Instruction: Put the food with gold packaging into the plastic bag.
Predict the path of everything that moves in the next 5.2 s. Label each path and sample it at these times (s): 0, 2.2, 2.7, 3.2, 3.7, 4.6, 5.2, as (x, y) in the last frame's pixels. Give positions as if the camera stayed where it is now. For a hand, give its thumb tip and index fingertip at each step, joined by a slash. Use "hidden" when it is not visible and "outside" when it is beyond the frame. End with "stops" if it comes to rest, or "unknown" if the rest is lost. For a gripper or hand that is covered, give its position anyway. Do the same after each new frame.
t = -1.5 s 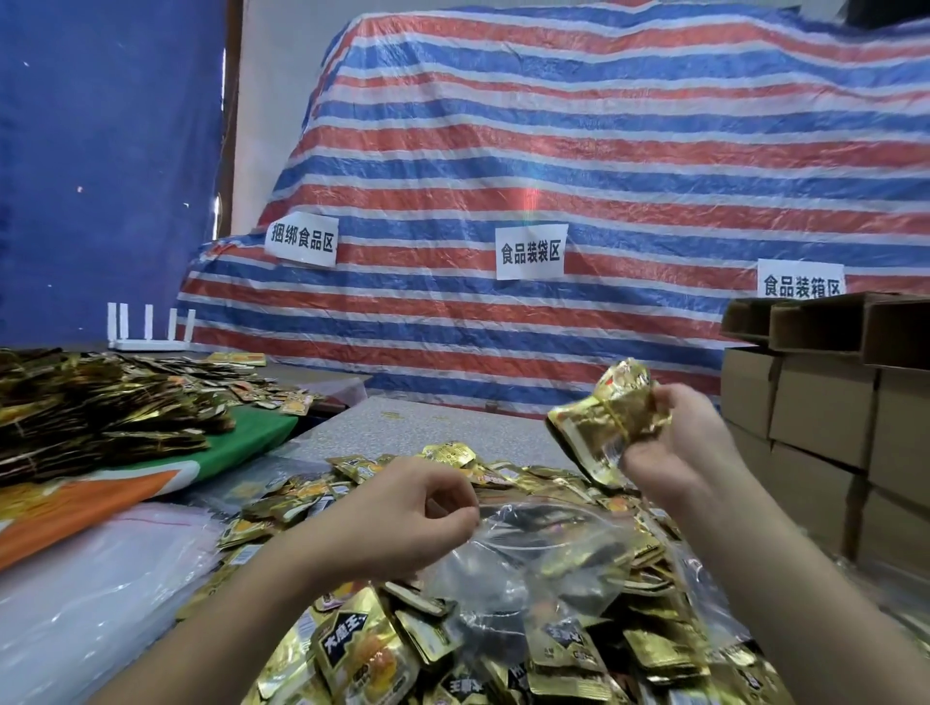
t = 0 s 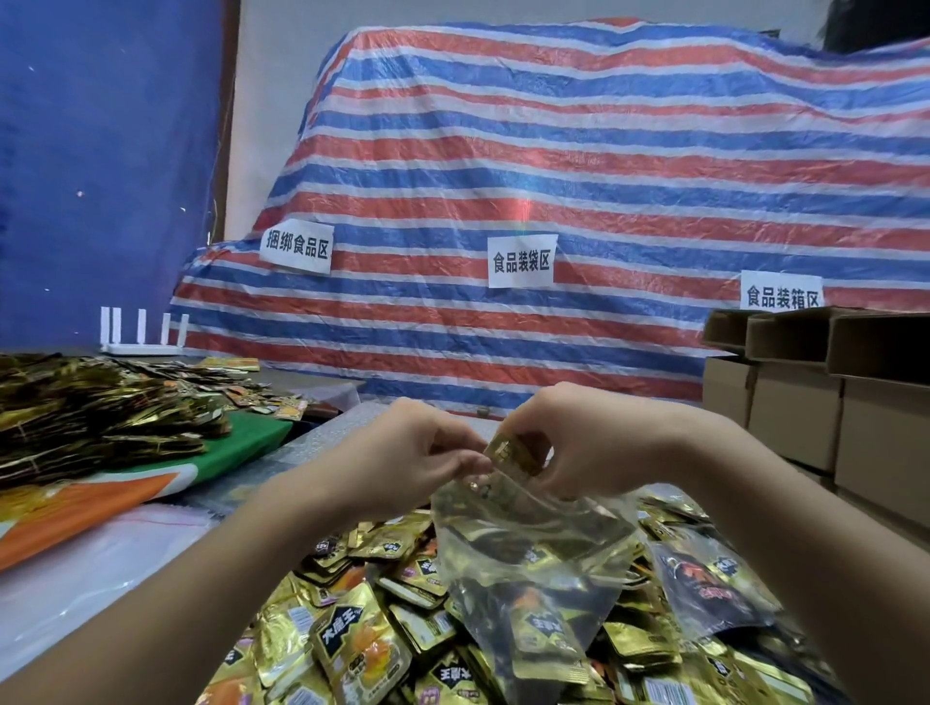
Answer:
gold snack packet bundle: (549, 512) hidden (420, 644) (417, 643) (444, 664) (450, 669) (448, 671)
clear zip plastic bag: (535, 574) (458, 551) (458, 554) (458, 553) (463, 569) (471, 580) (472, 582)
gold snack packet bundle: hidden hidden hidden (456, 452) (515, 344) (496, 477) (496, 491)
left hand: (489, 457)/(510, 465) (416, 452)/(425, 468) (413, 451)/(426, 466) (413, 455)/(426, 468) (417, 465)/(435, 467) (429, 478)/(432, 480) (402, 460)/(422, 468)

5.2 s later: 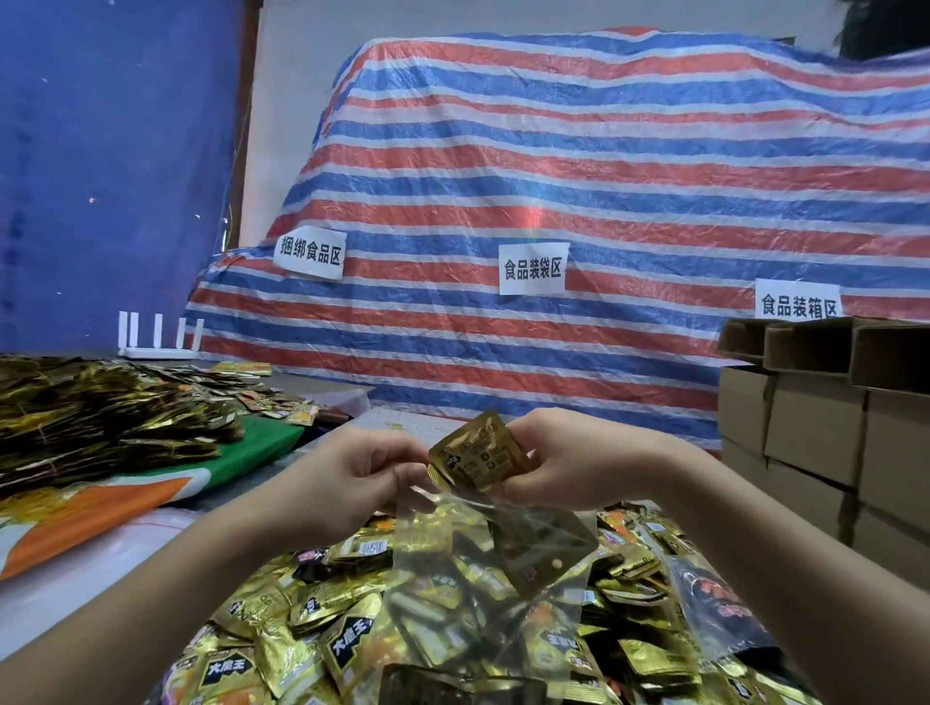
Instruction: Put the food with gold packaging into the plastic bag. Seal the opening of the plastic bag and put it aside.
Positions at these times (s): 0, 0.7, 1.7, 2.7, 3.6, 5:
gold snack packet bundle: (462, 688) (471, 702) outside (499, 696) (473, 679) (481, 681)
clear zip plastic bag: (487, 596) (493, 611) (514, 608) (512, 589) (545, 565) (546, 560)
gold snack packet bundle: (511, 503) (517, 521) (534, 577) (503, 619) (526, 615) (525, 602)
left hand: (416, 470)/(436, 479) (422, 468)/(450, 443) (466, 440)/(489, 433) (438, 440)/(453, 460) (498, 377)/(513, 416) (519, 365)/(523, 405)
right hand: (486, 488)/(483, 483) (503, 502)/(519, 504) (506, 527)/(532, 522) (521, 460)/(508, 426) (525, 397)/(533, 436) (513, 380)/(523, 407)

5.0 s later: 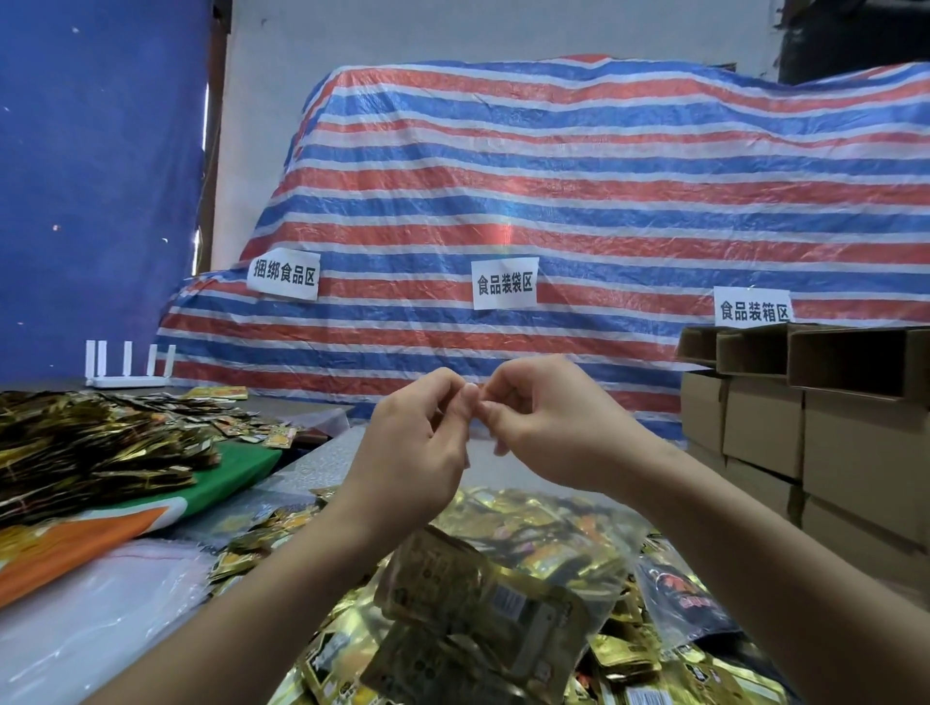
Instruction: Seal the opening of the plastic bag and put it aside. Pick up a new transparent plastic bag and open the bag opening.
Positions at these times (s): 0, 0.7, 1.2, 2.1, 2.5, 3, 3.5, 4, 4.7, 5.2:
gold snack packet bundle: (443, 672) (362, 650) (362, 635) (399, 642) (424, 645) (654, 503) hidden hidden hidden hidden
clear zip plastic bag: (501, 560) (413, 542) (411, 529) (434, 539) (471, 566) (633, 462) (674, 587) hidden hidden hidden
gold snack packet bundle: (482, 599) (405, 571) (397, 561) (432, 564) (479, 596) (619, 459) hidden hidden hidden hidden
clear zip plastic bag: hidden hidden hidden hidden hidden hidden hidden hidden (122, 605) (281, 518)
left hand: (472, 385)/(478, 421) (398, 355)/(402, 385) (386, 350)/(393, 375) (418, 366)/(425, 392) (498, 398)/(495, 418) (509, 436)/(502, 424) (438, 505)/(442, 522) (227, 525)/(210, 536) (183, 586)/(156, 591) (288, 453)/(302, 450)
right hand: (469, 398)/(478, 422) (495, 432)/(504, 453) (507, 442)/(524, 466) (497, 453)/(540, 489) (475, 540)/(466, 475) (621, 437)/(636, 453) (643, 590)/(653, 576) (501, 480)/(496, 477) (425, 516)/(421, 529) (411, 484)/(401, 514)

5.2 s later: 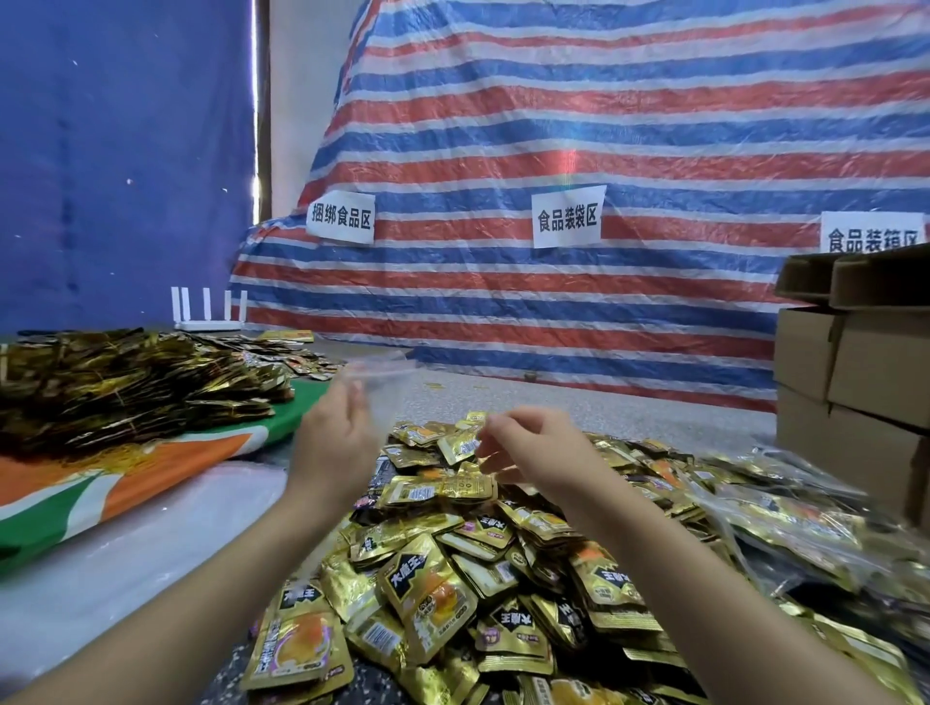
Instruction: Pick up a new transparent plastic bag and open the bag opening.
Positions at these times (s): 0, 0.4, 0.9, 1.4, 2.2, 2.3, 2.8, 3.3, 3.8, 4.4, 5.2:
clear zip plastic bag: (356, 443) (555, 458) (529, 542) (570, 517) (578, 514) (584, 517) (584, 482) (619, 503) (589, 524) (548, 547) (555, 542)
left hand: (360, 380)/(372, 378) (555, 467)/(571, 419) (558, 420)/(560, 449) (589, 436)/(554, 442) (585, 420)/(579, 450) (583, 414)/(575, 447) (498, 379)/(495, 409) (548, 368)/(545, 388) (520, 390)/(508, 425) (497, 405)/(479, 443) (503, 403)/(479, 441)
right hand: (486, 415)/(475, 444) (560, 370)/(540, 397) (555, 429)/(547, 440) (568, 428)/(553, 435) (582, 417)/(567, 433) (575, 412)/(568, 426) (646, 429)/(663, 453) (614, 347)/(615, 358) (631, 379)/(636, 404) (579, 487)/(554, 468) (608, 450)/(578, 454)

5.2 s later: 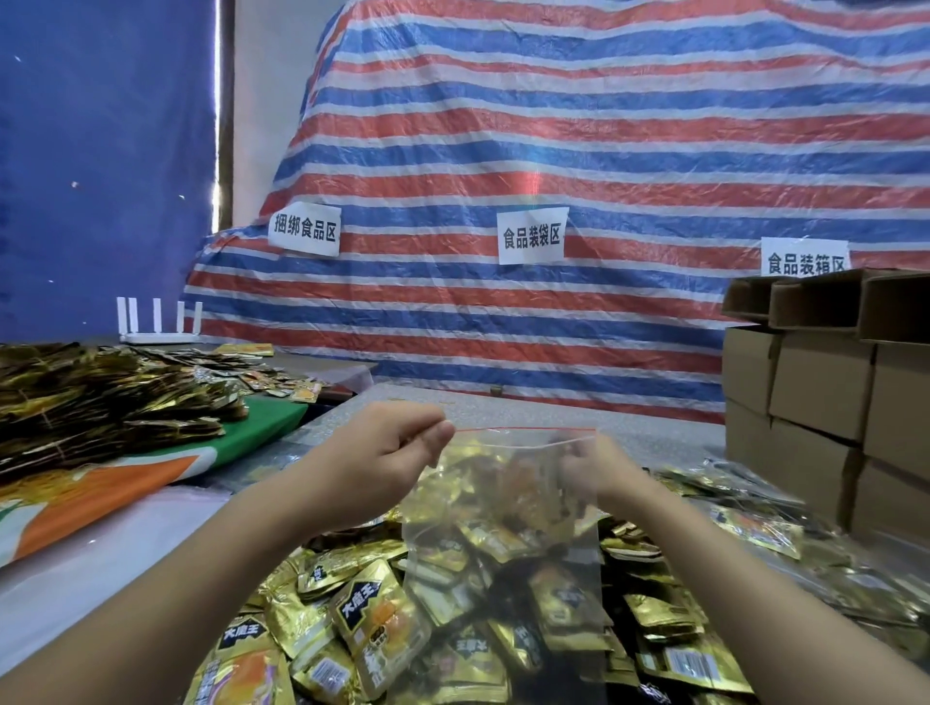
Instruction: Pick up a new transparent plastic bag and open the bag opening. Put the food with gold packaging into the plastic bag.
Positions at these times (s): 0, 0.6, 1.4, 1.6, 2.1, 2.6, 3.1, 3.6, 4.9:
clear zip plastic bag: (504, 567) (515, 556) (528, 559) (535, 562) (514, 562) (501, 564) (505, 567) (525, 571) (499, 534)
gold snack packet bundle with orange picture: (535, 494) (559, 429) (602, 319) (571, 316) (570, 347) (536, 420) (538, 470) (549, 524) (484, 580)
left hand: (455, 426)/(431, 464) (473, 433)/(445, 467) (489, 448)/(478, 475) (493, 448)/(498, 460) (483, 449)/(492, 457) (481, 433)/(489, 442) (457, 437)/(475, 396) (494, 421)/(509, 391) (448, 378)/(475, 411)
right hand: (563, 468)/(535, 473) (511, 497)/(531, 504) (595, 308)/(578, 307) (573, 307)/(551, 300) (560, 356)/(548, 324) (528, 438)/(509, 398) (527, 456)/(540, 465) (548, 495)/(550, 506) (524, 406)/(532, 425)

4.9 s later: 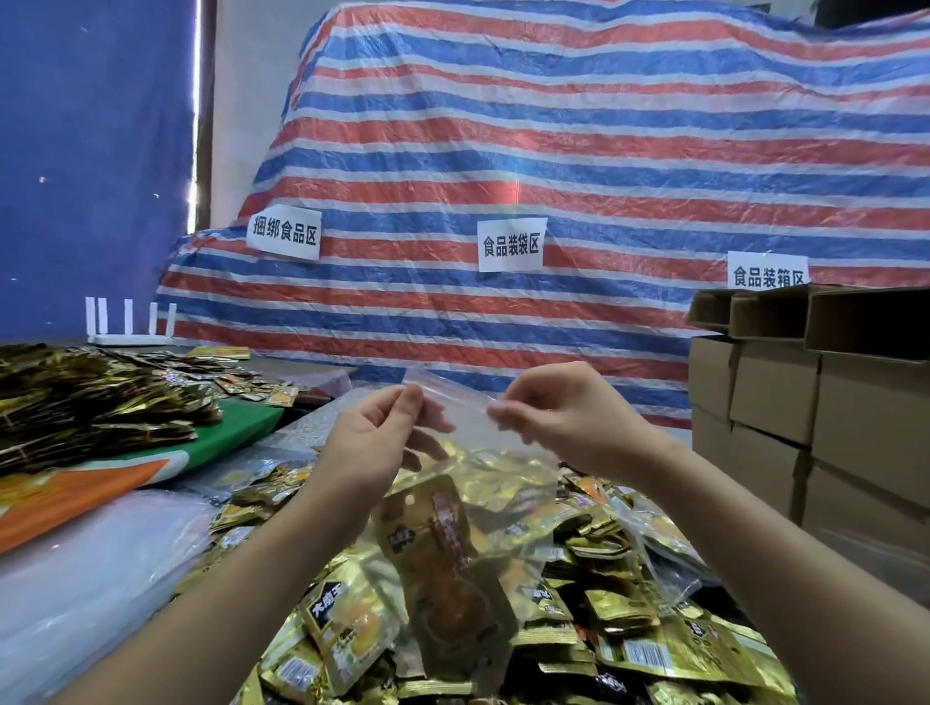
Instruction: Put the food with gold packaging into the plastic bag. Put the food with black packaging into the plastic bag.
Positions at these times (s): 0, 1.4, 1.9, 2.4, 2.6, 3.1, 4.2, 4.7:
clear zip plastic bag: (462, 531) (470, 531) (497, 474) (496, 462) (490, 465) (483, 480) (491, 496) (473, 488)
gold snack packet bundle with orange picture: (446, 574) (428, 577) (470, 519) (466, 508) (463, 512) (461, 522) (465, 531) (456, 534)
black snack packet bundle: hidden (588, 420) (582, 300) (588, 338) (580, 347) (538, 366) (532, 465) (508, 501)
left hand: (416, 382)/(442, 414) (431, 387)/(448, 409) (467, 354)/(484, 374) (470, 360)/(484, 379) (467, 363)/(481, 380) (469, 367)/(482, 382) (492, 382)/(512, 396) (466, 369)/(487, 381)
right hand: (487, 409)/(496, 427) (584, 404)/(580, 409) (599, 291)/(577, 283) (606, 335)/(590, 321) (590, 343)/(577, 324) (555, 361)/(530, 340) (518, 445)/(509, 454) (512, 458)/(520, 471)

